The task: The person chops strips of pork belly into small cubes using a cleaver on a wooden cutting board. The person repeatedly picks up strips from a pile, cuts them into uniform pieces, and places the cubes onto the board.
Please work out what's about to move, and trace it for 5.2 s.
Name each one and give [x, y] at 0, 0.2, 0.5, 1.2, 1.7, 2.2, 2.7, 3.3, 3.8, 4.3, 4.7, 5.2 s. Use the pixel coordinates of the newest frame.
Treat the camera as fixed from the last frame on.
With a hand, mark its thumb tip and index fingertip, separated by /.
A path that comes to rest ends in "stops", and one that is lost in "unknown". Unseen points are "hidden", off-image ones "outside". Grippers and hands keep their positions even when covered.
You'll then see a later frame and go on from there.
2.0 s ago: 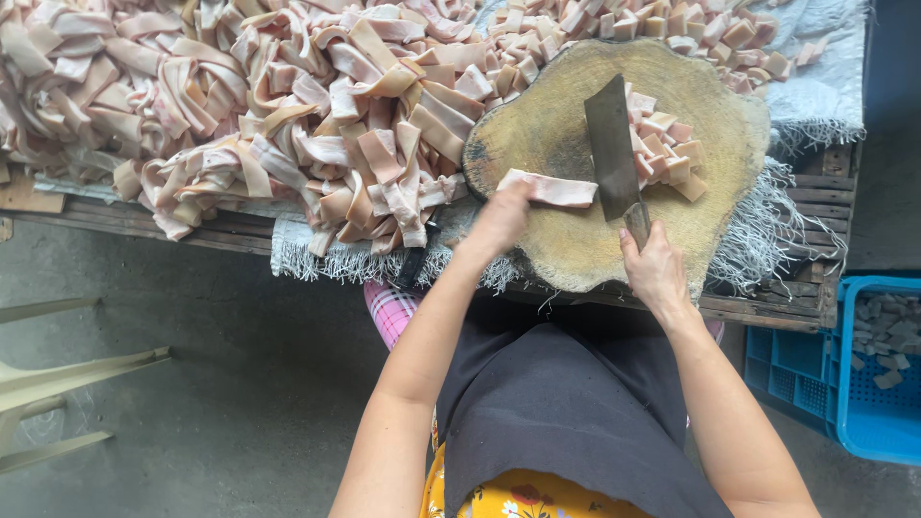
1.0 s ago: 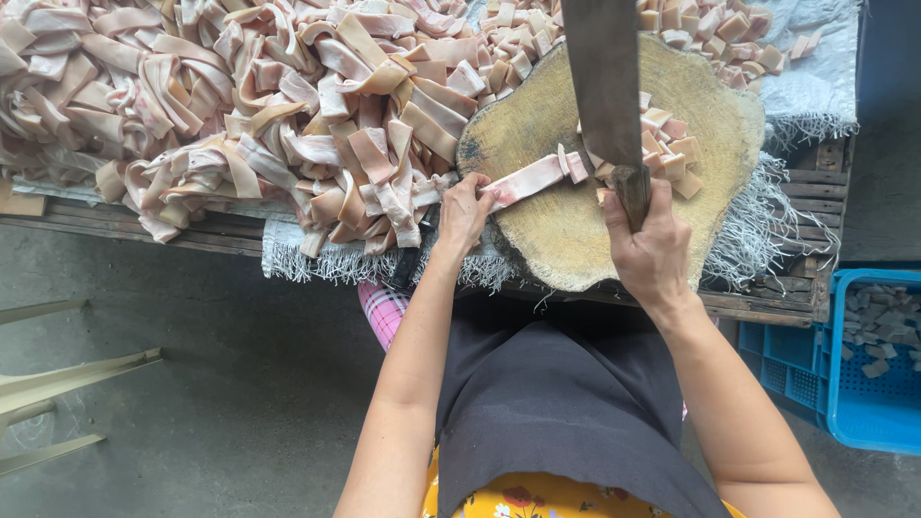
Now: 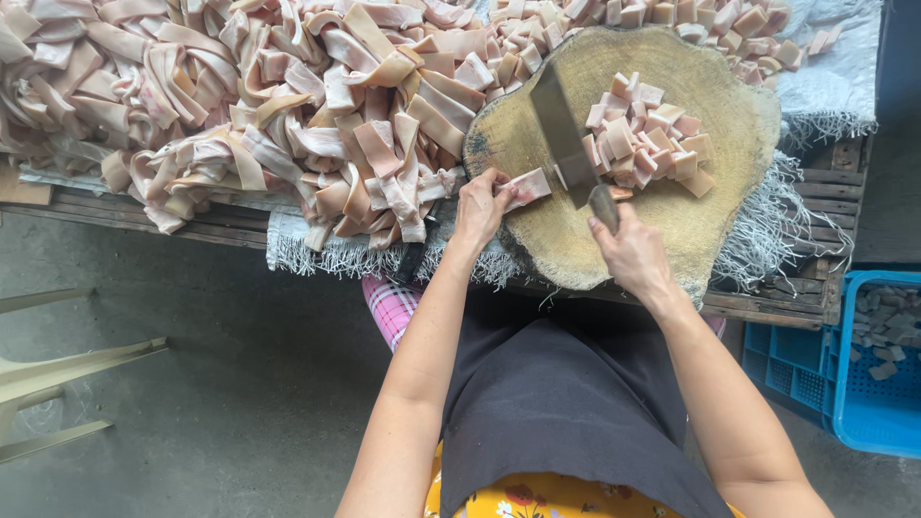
metal cleaver: [564, 137] [609, 83] [543, 144] [539, 140] [523, 158] [552, 106] [585, 141] [549, 143] [600, 145] [604, 142] [591, 132] [558, 132]
short pink pork strip: [377, 148] [377, 148] [377, 148] [377, 148] [377, 148] [377, 148] [377, 148] [363, 142] [528, 197] [540, 176] stops
left hand: [513, 186]/[505, 180] [518, 187]/[511, 181] [517, 186]/[510, 181] [526, 188]/[519, 177] [507, 186]/[503, 174] [468, 175]/[457, 161] [392, 176]/[373, 150] [376, 158]/[371, 156] [475, 153]/[475, 140] [525, 188]/[531, 169] [520, 185]/[514, 172] [515, 182]/[511, 177]
right hand: [590, 217]/[610, 215] [607, 200]/[623, 198] [575, 227]/[595, 223] [571, 221]/[591, 215] [553, 238]/[576, 233] [577, 219]/[590, 218] [607, 215]/[615, 225] [583, 228]/[601, 223] [617, 227]/[640, 226] [616, 228]/[639, 227] [612, 218]/[629, 221] [584, 219]/[604, 211]

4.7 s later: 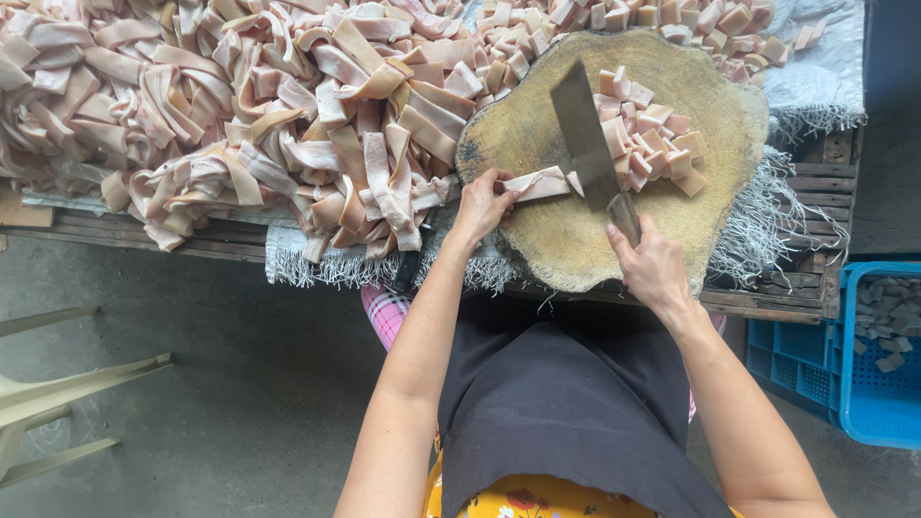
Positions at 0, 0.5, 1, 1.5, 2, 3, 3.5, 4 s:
metal cleaver: [584, 137] [552, 138] [529, 145] [549, 92] [559, 116] [606, 145] [602, 147] [542, 136]
long whitish pork strip: [378, 170] [378, 170] [378, 170] [378, 170] [378, 170] [405, 156] [527, 177] [515, 191]
left hand: [517, 191]/[511, 178] [512, 188]/[508, 183] [512, 184]/[507, 181] [499, 181]/[501, 177] [451, 186]/[449, 173] [417, 162]/[419, 160] [486, 186]/[481, 185] [483, 207]/[475, 200]
right hand: [608, 222]/[626, 224] [581, 223]/[600, 215] [559, 229]/[582, 218] [565, 216]/[585, 204] [578, 223]/[589, 226] [624, 224]/[641, 234] [621, 228]/[637, 225] [569, 220]/[593, 209]

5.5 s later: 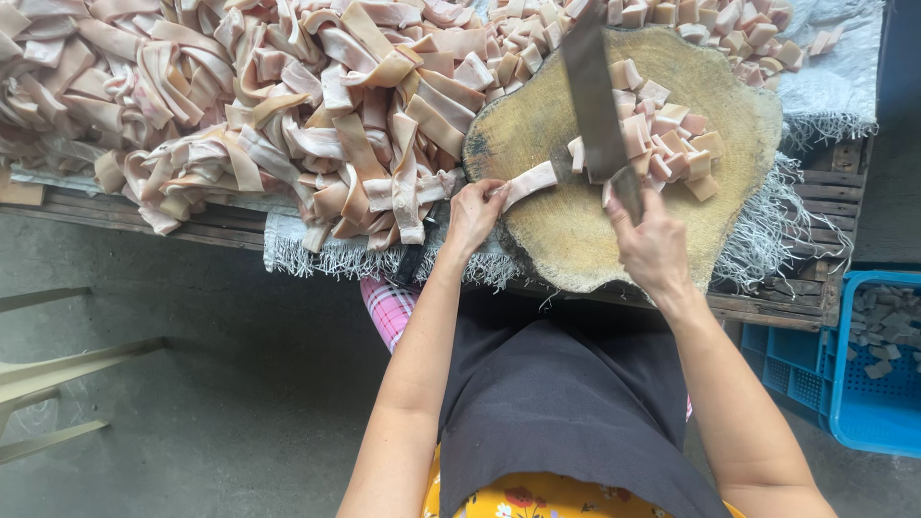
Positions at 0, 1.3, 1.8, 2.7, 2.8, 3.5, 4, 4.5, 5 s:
metal cleaver: [594, 98] [583, 87] [528, 146] [607, 151] [609, 149] [623, 144] [620, 147] [613, 149] [567, 118]
long pink pork strip: [404, 178] [404, 178] [404, 178] [394, 177] [396, 175] [563, 157] [540, 159] [542, 185] [544, 180]
left hand: [506, 189]/[501, 185] [501, 181]/[497, 164] [515, 187]/[508, 175] [411, 207]/[385, 190] [401, 201]/[382, 189] [506, 205]/[509, 163] [499, 169]/[497, 195] [510, 196]/[492, 178] [502, 190]/[492, 185]
right hand: [608, 202]/[624, 199] [594, 213]/[614, 207] [563, 225]/[574, 226] [629, 233]/[650, 232] [626, 230]/[647, 233] [633, 233]/[650, 243] [630, 231]/[650, 241] [625, 234]/[642, 234] [588, 216]/[626, 196]

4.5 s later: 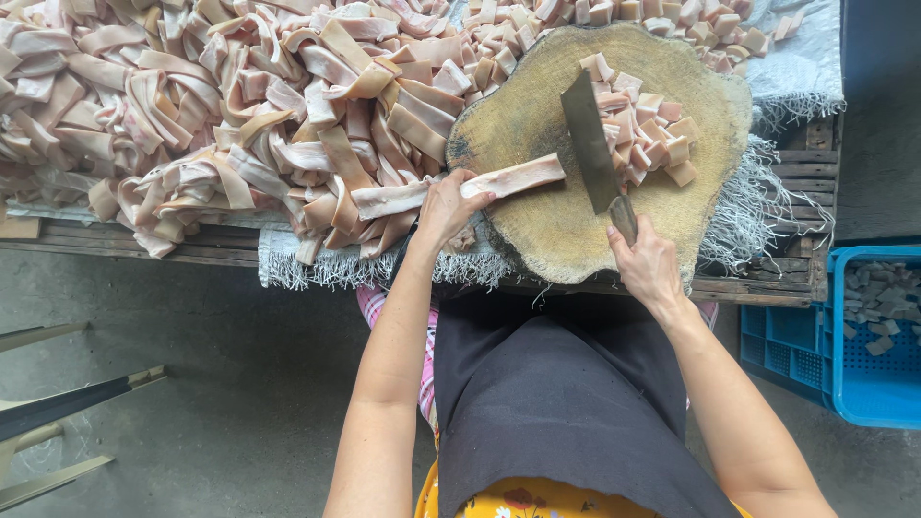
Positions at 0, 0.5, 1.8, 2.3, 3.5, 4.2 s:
metal cleaver: [591, 144] [544, 116] [518, 130] [542, 83] [527, 139] [529, 136]
left hand: [494, 196]/[475, 179] [486, 191]/[476, 186] [488, 189]/[480, 186] [484, 186]/[476, 178] [505, 179]/[495, 174] [506, 180]/[494, 177]
right hand: [609, 226]/[626, 226] [572, 211]/[608, 189] [556, 219]/[576, 212] [572, 201]/[592, 181] [558, 215]/[581, 203] [565, 215]/[587, 205]

